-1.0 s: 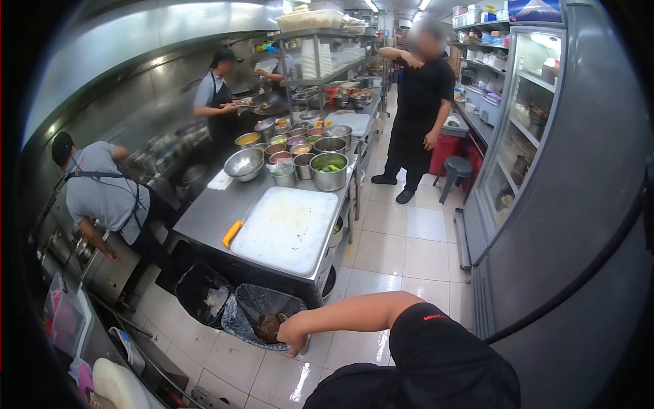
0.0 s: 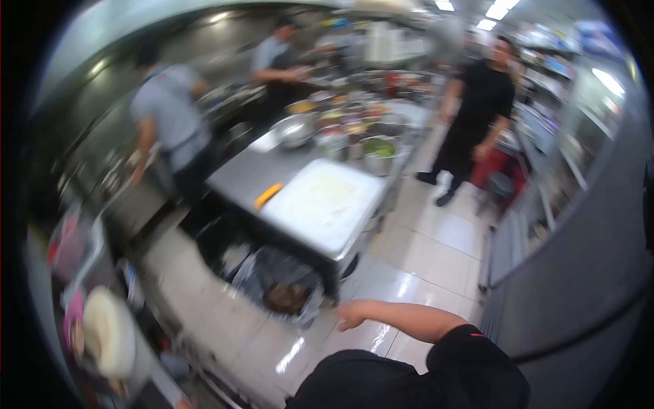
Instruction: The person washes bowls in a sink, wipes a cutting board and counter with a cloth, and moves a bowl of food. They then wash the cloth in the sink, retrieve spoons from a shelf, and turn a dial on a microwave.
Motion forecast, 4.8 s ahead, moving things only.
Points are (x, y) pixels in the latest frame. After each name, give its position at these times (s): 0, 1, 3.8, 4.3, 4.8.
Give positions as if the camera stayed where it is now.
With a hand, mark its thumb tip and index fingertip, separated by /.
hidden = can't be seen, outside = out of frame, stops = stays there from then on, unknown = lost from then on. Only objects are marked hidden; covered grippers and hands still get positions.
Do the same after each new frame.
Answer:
right hand: (338, 333)/(340, 318) (152, 382)/(140, 360) unknown

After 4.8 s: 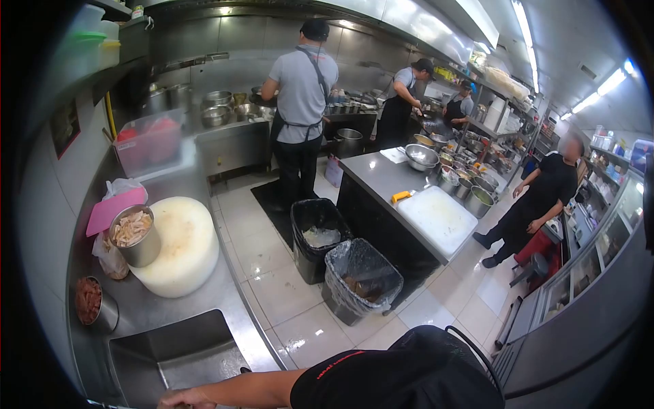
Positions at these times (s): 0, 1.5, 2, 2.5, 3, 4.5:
brown wiping cloth: hidden (225, 382) (261, 318) (431, 234) (459, 227) (432, 226)
left hand: (182, 408)/(167, 404) outside (193, 361)/(186, 352) (426, 234)/(422, 236) (434, 218)/(431, 212) (409, 219)/(408, 208)
right hand: (160, 397)/(164, 402) (215, 388)/(213, 367) (255, 317)/(247, 315) (436, 226)/(430, 224) (462, 221)/(462, 219) (435, 230)/(434, 224)

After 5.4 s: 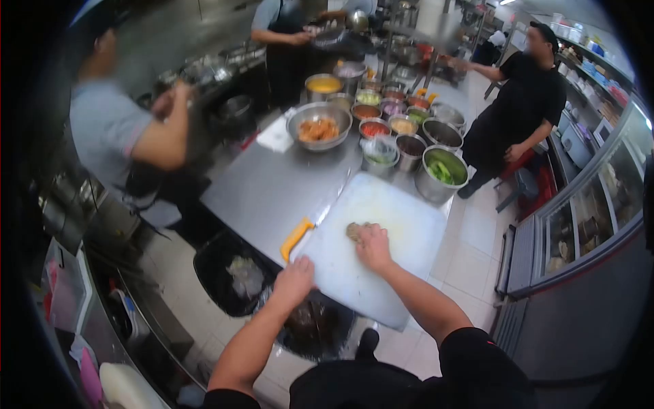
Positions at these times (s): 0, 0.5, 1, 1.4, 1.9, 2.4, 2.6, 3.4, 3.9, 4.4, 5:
yellow-handled chef's knife: (315, 223) (315, 223) (315, 223) (315, 223) (315, 223) (315, 223) (312, 220) (244, 331) (217, 344) (214, 353) (227, 318)
brown wiping cloth: (356, 232) (344, 217) (310, 293) (388, 261) (338, 274) (335, 241) (321, 274) (318, 177) (252, 257) (259, 273) (297, 304)
left hand: (313, 286)/(308, 268) (305, 294)/(303, 277) (299, 300)/(299, 284) (314, 298)/(311, 278) (292, 314)/(286, 299) (286, 273)/(279, 261) (299, 241)/(293, 232) (243, 373)/(232, 369) (220, 378)/(214, 376) (219, 382)/(215, 378) (225, 354)/(219, 348)
right hand: (359, 245)/(360, 230) (351, 226)/(352, 216) (323, 295)/(317, 284) (385, 273)/(386, 261) (345, 281)/(346, 270) (340, 249)/(340, 237) (330, 275)/(327, 263) (323, 181)/(324, 173) (261, 252)/(259, 245) (268, 274)/(268, 262) (309, 307)/(306, 298)

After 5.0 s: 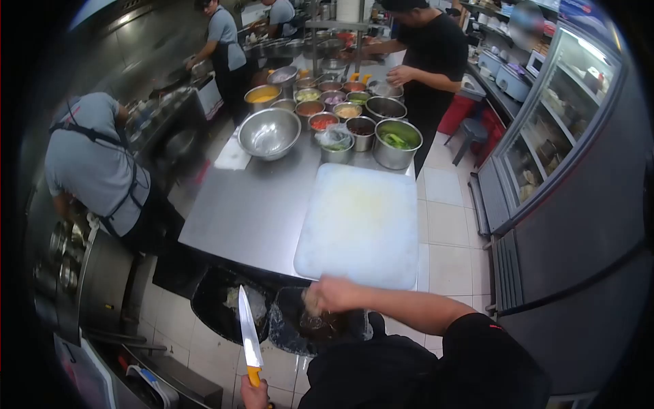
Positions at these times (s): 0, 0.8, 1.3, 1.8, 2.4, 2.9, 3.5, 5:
yellow-handled chef's knife: (250, 346) (350, 209) (353, 211) (354, 216) (356, 216) (359, 203) (384, 182) (384, 182)
brown wiping cloth: (314, 302) (361, 183) (392, 273) (387, 183) (372, 216) (379, 238) (430, 157) (373, 177)
steel pot of leafy greens: (396, 143) (396, 143) (396, 143) (396, 143) (396, 143) (396, 143) (395, 142) (344, 158)
left hand: (264, 382)/(256, 379) (343, 255)/(338, 239) (345, 254)/(338, 238) (344, 254)/(336, 237) (345, 254)/(336, 236) (348, 250)/(338, 232) (413, 156)/(401, 152) (359, 181)/(348, 173)
right hand: (326, 299)/(319, 293) (374, 183)/(371, 175) (410, 266)/(404, 264) (400, 190)/(395, 181) (394, 225)/(385, 219) (401, 231)/(393, 229) (440, 149)/(436, 147) (388, 168)/(384, 168)

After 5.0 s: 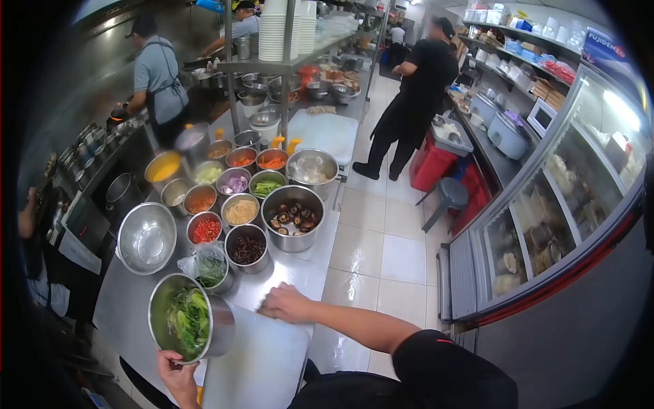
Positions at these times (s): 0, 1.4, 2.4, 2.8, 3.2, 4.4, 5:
yellow-handled chef's knife: (200, 394) (200, 394) (205, 372) (209, 363) stops
brown wiping cloth: (267, 306) (332, 318) (246, 296) (246, 296) hidden hidden hidden
steel pot of leafy greens: (190, 319) (286, 276) stops
small empty steel bowl: hidden hidden hidden hidden hidden (324, 80) (314, 88)
left hand: (196, 363)/(177, 357) (245, 367)/(221, 362) (210, 391)/(192, 385) (178, 312)/(176, 315) (163, 327)/(150, 330) (217, 263)/(226, 268) (285, 239)/(285, 251)
right hand: (274, 311)/(270, 310) (348, 322)/(334, 318) (255, 280)/(257, 261) (376, 213)/(382, 208) (392, 206)/(399, 207) (329, 91)/(328, 86) (322, 88)/(321, 88)

